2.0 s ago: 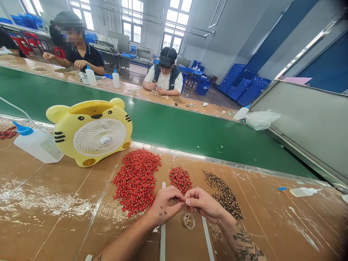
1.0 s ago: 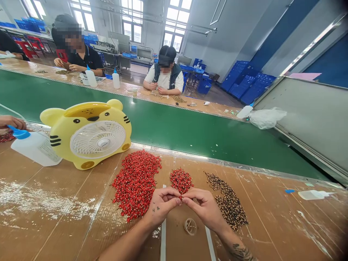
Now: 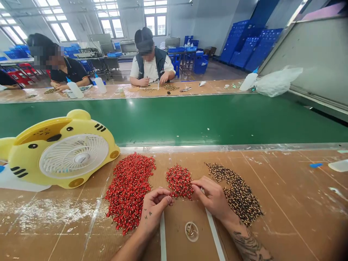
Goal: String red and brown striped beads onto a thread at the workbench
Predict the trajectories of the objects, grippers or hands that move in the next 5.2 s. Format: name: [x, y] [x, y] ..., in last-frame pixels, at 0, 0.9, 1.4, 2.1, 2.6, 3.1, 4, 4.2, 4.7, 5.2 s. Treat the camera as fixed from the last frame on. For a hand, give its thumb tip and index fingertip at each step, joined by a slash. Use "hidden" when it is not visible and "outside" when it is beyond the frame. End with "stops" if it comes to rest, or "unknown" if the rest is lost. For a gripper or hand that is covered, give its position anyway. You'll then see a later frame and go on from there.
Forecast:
thin wooden stick: [190, 229] [190, 229] [187, 225] [189, 227] hidden hidden [190, 207] [190, 208] [191, 228] [192, 229]
small red bead: hidden hidden hidden [176, 203] [178, 202] [179, 202] [183, 207] [183, 208] [182, 204] [181, 203]
left hand: [170, 196]/[169, 195] [159, 198]/[163, 198] [154, 209]/[158, 211] [175, 204]/[179, 204] unknown
right hand: [194, 185]/[190, 185] [194, 190]/[189, 190] [193, 225]/[190, 224] [188, 227]/[193, 229] unknown

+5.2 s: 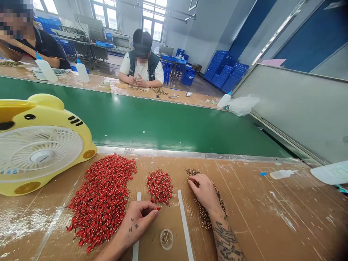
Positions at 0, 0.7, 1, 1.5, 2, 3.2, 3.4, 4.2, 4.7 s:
small red bead: [158, 209] [158, 209] [159, 210] [158, 208] [158, 208] [158, 196] hidden hidden hidden
small red bead: hidden hidden hidden hidden hidden hidden hidden [144, 197] [154, 210]
brown striped bead: hidden [174, 189] [161, 204] [159, 208] [159, 209] hidden hidden hidden hidden
left hand: [157, 211]/[158, 217] [156, 211]/[158, 217] [156, 212]/[159, 217] [157, 210]/[160, 214] [157, 211]/[160, 214] [159, 198]/[159, 203] [150, 190]/[153, 188] [143, 200]/[145, 201] [154, 209]/[156, 204]
right hand: [190, 180]/[188, 180] [176, 191]/[174, 190] [164, 204]/[163, 204] [161, 208]/[161, 210] [161, 211]/[159, 212] [172, 203]/[169, 205] [170, 215]/[169, 218] [168, 240]/[169, 243] [165, 239]/[168, 240]

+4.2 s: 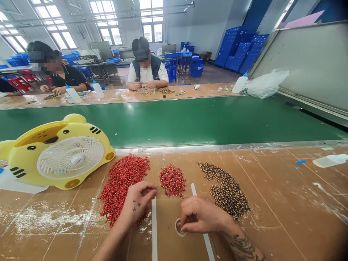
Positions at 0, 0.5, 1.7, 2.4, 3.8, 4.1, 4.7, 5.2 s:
thin wooden stick: [181, 227] [180, 226] [177, 201] [183, 206] [178, 224] stops
small red bead: [156, 189] [166, 200] [171, 203] [170, 201] [168, 199] [170, 199] stops
brown striped bead: hidden hidden hidden hidden [178, 191] [173, 199] stops
left hand: [156, 192]/[157, 193] [166, 199]/[168, 195] [171, 203]/[171, 202] [170, 201]/[171, 201] [169, 200]/[170, 200] [169, 200]/[173, 201] [168, 201]/[174, 200] [169, 202]/[175, 203]
right hand: [182, 227]/[183, 230] [179, 226]/[182, 227] [183, 199]/[184, 204] [184, 200]/[194, 209] [179, 190]/[180, 192] [173, 198]/[175, 201] [172, 201]/[173, 204] [172, 201]/[172, 204]

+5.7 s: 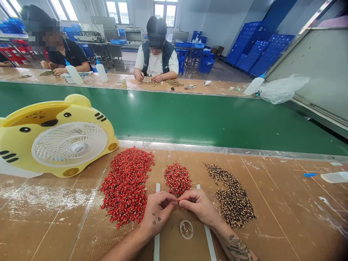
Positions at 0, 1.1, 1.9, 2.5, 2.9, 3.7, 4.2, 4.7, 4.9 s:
thin wooden stick: [186, 228] [184, 226] [184, 229] [187, 228] [187, 229] [190, 215] [185, 207] stops
small red bead: hidden hidden [168, 193] [168, 203] [172, 202] [177, 206] stops
left hand: [175, 203]/[178, 205] [148, 186]/[150, 192] [167, 196]/[169, 195] [172, 201]/[172, 205] [175, 203]/[174, 199] [176, 209]/[179, 207] [176, 212]/[181, 212] stops
right hand: [179, 203]/[178, 206] [182, 221]/[183, 221] [184, 228]/[186, 231] [186, 224]/[190, 228] [188, 226]/[192, 230] [196, 212]/[199, 217] [192, 204]/[195, 210] [191, 202]/[195, 209] [191, 201]/[196, 208]

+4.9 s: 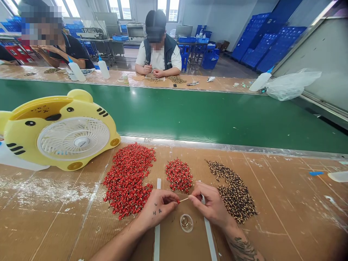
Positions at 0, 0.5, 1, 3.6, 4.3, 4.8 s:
thin wooden stick: [184, 199] [188, 221] [186, 201] hidden hidden [184, 222]
right hand: [192, 195]/[196, 203] [189, 215]/[198, 220] [192, 196]/[196, 204] unknown

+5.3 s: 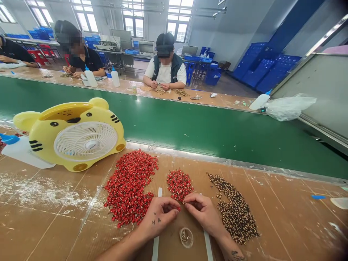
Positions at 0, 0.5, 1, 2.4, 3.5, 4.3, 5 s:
small red bead: hidden hidden hidden hidden hidden [159, 195] [178, 214]
left hand: [176, 212]/[182, 212] [176, 211]/[180, 211] [176, 210]/[180, 211] [178, 210]/[181, 213] [148, 195]/[151, 199] [157, 196]/[165, 197] [178, 216]/[181, 215]
right hand: [185, 203]/[184, 204] [186, 202]/[185, 203] [182, 206]/[181, 210] [182, 209]/[180, 213] [185, 229]/[184, 227] [187, 230]/[187, 234] [187, 232]/[191, 239]

